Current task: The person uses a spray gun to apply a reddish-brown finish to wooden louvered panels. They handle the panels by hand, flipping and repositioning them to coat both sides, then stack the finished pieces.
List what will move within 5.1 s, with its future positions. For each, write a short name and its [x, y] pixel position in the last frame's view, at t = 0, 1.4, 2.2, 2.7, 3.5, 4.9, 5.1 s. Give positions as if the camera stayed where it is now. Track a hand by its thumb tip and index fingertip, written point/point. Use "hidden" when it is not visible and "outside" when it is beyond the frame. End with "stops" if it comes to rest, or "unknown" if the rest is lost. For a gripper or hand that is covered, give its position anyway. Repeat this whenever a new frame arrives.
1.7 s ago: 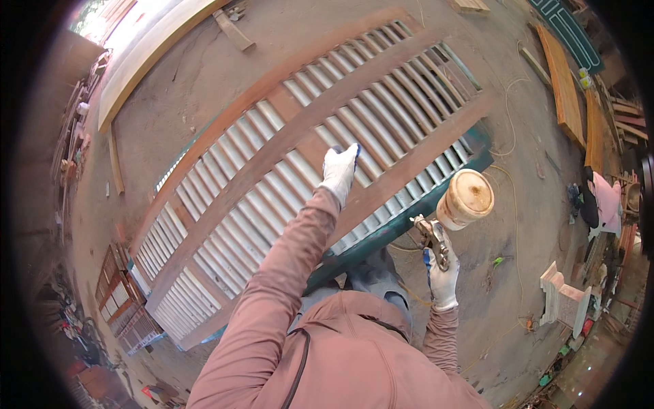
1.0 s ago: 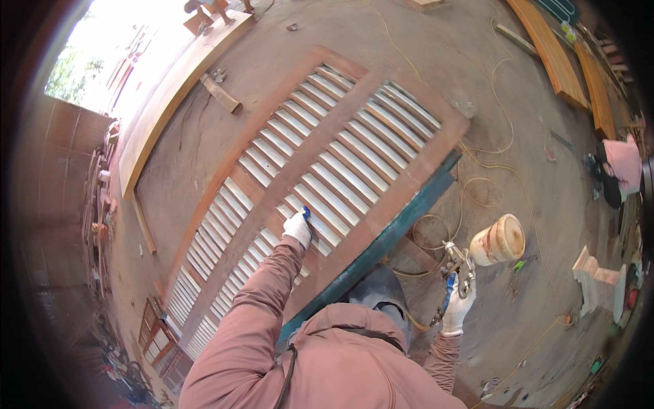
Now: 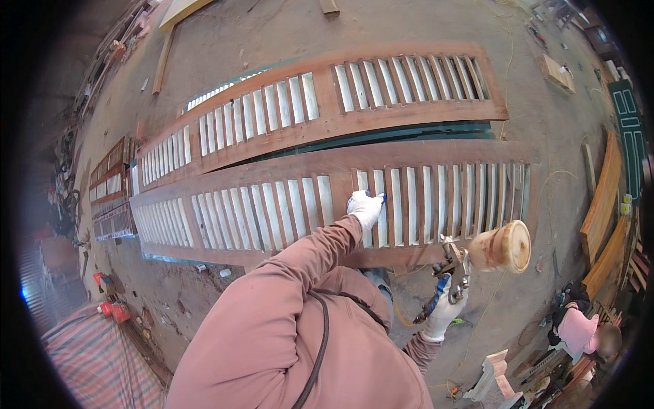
spray gun with paint cup: [476, 258] [333, 170] [319, 172] [402, 272] [419, 265] [118, 185] [105, 189]
wooden louvered panel: [296, 210] [254, 225] [255, 213] stops
wooden louvered panel: [264, 110] [264, 110] [264, 110] [268, 117] [276, 123] [230, 117] [230, 117]
yellow air hose: [405, 321] hidden hidden [322, 342] [328, 329] [233, 254] [218, 276]
left hand: [382, 195]/[367, 195] [190, 215]/[188, 220] [179, 197]/[168, 200] [275, 107]/[261, 110] [268, 118]/[261, 125] [280, 292]/[284, 288] [255, 325]/[261, 328]
right hand: [446, 276]/[460, 262] [330, 221]/[336, 202] [310, 225]/[317, 206] [366, 297]/[382, 283] [376, 285]/[399, 270] [132, 199]/[131, 195] [120, 201]/[117, 197]

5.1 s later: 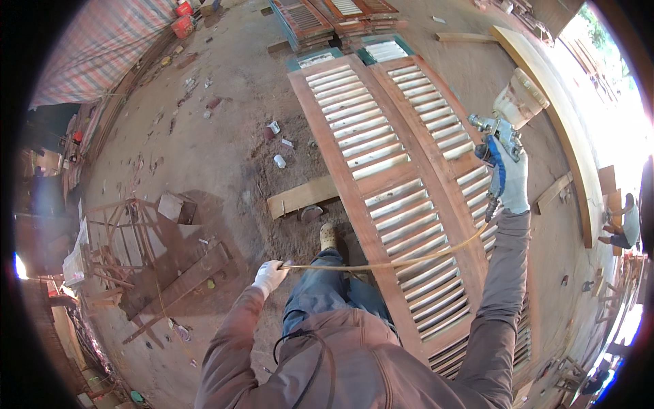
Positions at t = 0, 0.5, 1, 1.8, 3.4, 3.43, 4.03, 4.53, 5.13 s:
spray gun with paint cup: [508, 120] [360, 54] [362, 31] [365, 46] [356, 66] [361, 66] [452, 61] [372, 87] [467, 83]
yellow air hose: [404, 263] [372, 200] [358, 150] [364, 169] [378, 186] [382, 185] [394, 201] [389, 221] [418, 233]
left hand: [290, 264]/[285, 267] [301, 226]/[289, 233] [301, 190]/[292, 196] [302, 198]/[292, 203] [312, 208]/[303, 210] [313, 208]/[304, 211] [315, 228]/[310, 229] [314, 231]/[303, 236] [333, 238]/[323, 241]
right hand: [493, 139]/[490, 128] [354, 77]/[353, 73] [353, 43]/[359, 43] [361, 60]/[366, 59] [359, 78]/[362, 80] [360, 80]/[365, 81] [447, 77]/[452, 73] [377, 106]/[379, 108] [462, 100]/[467, 94]

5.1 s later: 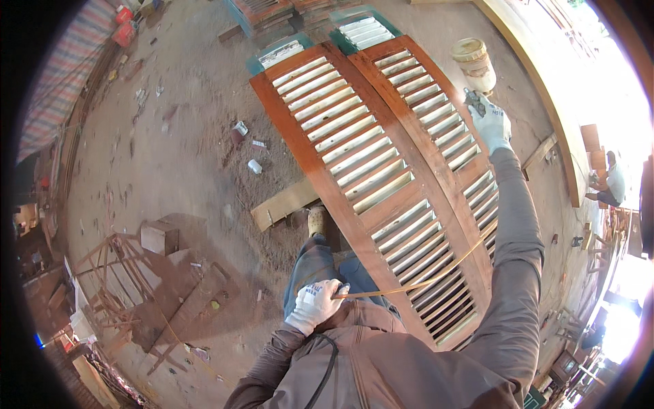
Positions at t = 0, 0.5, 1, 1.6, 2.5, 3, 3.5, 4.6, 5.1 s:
spray gun with paint cup: [476, 84] [400, 147] [508, 115] [424, 193] [457, 218] [509, 190] [511, 212] [523, 252] [501, 284]
yellow air hose: [434, 279] [430, 309] [443, 302] [441, 339] [442, 349] [460, 347] [455, 360] [469, 375] [468, 387]
left hand: [346, 290]/[336, 293] [351, 302]/[342, 301] [363, 307]/[353, 308] [377, 322]/[366, 321] [383, 346]/[376, 343] [397, 353]/[390, 350] [398, 363]/[392, 360] [411, 384]/[408, 381] [420, 385]/[415, 383]
right hand: [470, 106]/[475, 96] [408, 179]/[405, 174] [495, 137]/[502, 128] [429, 227]/[424, 212] [453, 252]/[455, 234] [498, 216]/[499, 207] [500, 240]/[505, 225] [510, 274]/[516, 259] [493, 306]/[495, 292]

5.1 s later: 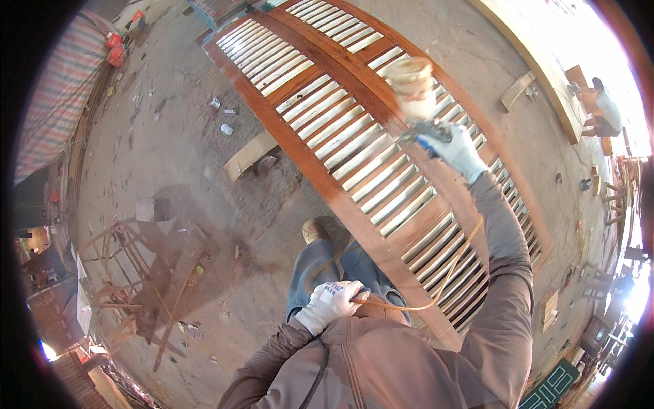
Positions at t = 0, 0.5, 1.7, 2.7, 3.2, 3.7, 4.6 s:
spray gun with paint cup: [417, 108] [479, 90] [477, 163] [506, 186] [497, 211] [539, 202] [562, 196]
yellow air hose: [439, 294] [454, 280] [425, 334] [447, 349] [463, 367] [480, 356] [503, 361]
left hand: [364, 296]/[358, 293] [375, 300]/[371, 296] [358, 325]/[355, 319] [385, 353]/[385, 347] [405, 363]/[401, 359] [429, 368]/[426, 362] [457, 389]/[455, 383]
right hand: [422, 140]/[422, 129] [475, 118]/[480, 106] [469, 202]/[475, 185] [497, 217]/[502, 200] [492, 240]/[493, 225] [527, 225]/[528, 212] [549, 215]/[551, 204]

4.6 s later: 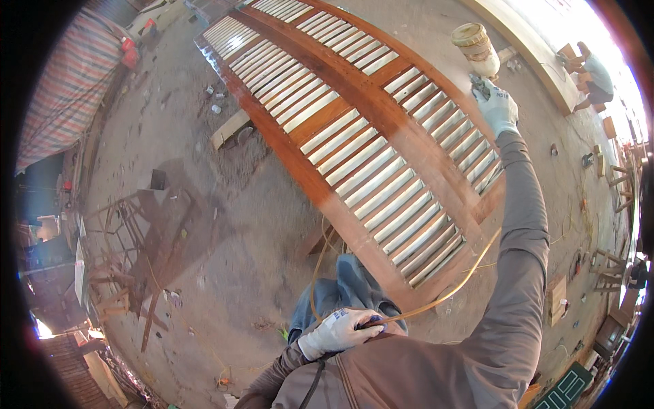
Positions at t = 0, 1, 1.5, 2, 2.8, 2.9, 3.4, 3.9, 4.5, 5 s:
spray gun with paint cup: [480, 65] [488, 101] [462, 155] [492, 152] [455, 254] [452, 266] [559, 165] [513, 266] [537, 327] [434, 307]
yellow air hose: [455, 291] [459, 332] [482, 344] [493, 344] [483, 370] [482, 376] [507, 341] [486, 378] outside [349, 398]
left hand: [380, 330]/[381, 323] [384, 374]/[388, 366] [426, 371]/[422, 362] [433, 373]/[431, 365] [435, 380]/[431, 372] [434, 383]/[430, 376] [450, 371]/[448, 363] [439, 388]/[437, 380] outside/[372, 406] [319, 399]/[318, 392]
right hand: [473, 90]/[476, 83] [480, 125]/[481, 115] [460, 191]/[461, 173] [489, 180]/[487, 170] [466, 283]/[460, 267] [465, 291]/[459, 278] [549, 189]/[554, 175] [509, 296]/[514, 276] [515, 340]/[521, 325] [415, 324]/[421, 308]

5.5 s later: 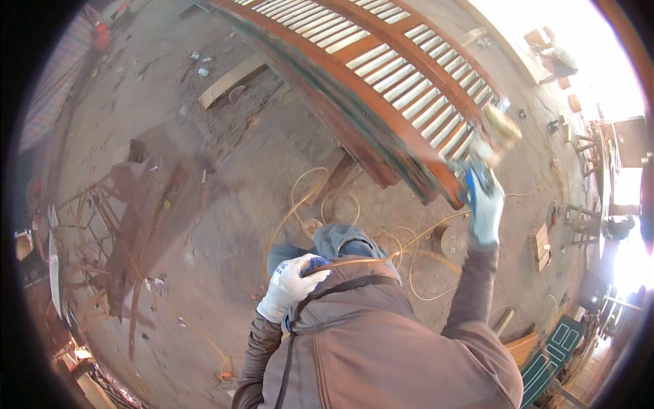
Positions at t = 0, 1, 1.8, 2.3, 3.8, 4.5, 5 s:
spray gun with paint cup: [486, 151] outside outside outside outside outside outside
yellow air hose: [393, 256] [197, 110] [181, 29] [170, 28] [232, 13] outside outside
left hand: [328, 271]/[325, 264] [164, 145]/[168, 144] [167, 61]/[170, 62] [152, 58]/[155, 61] [213, 14]/[217, 16] [202, 16]/[204, 19] [222, 8]/[225, 11]
right hand: [472, 172]/[474, 159] [264, 10]/[271, 4] outside outside outside outside outside

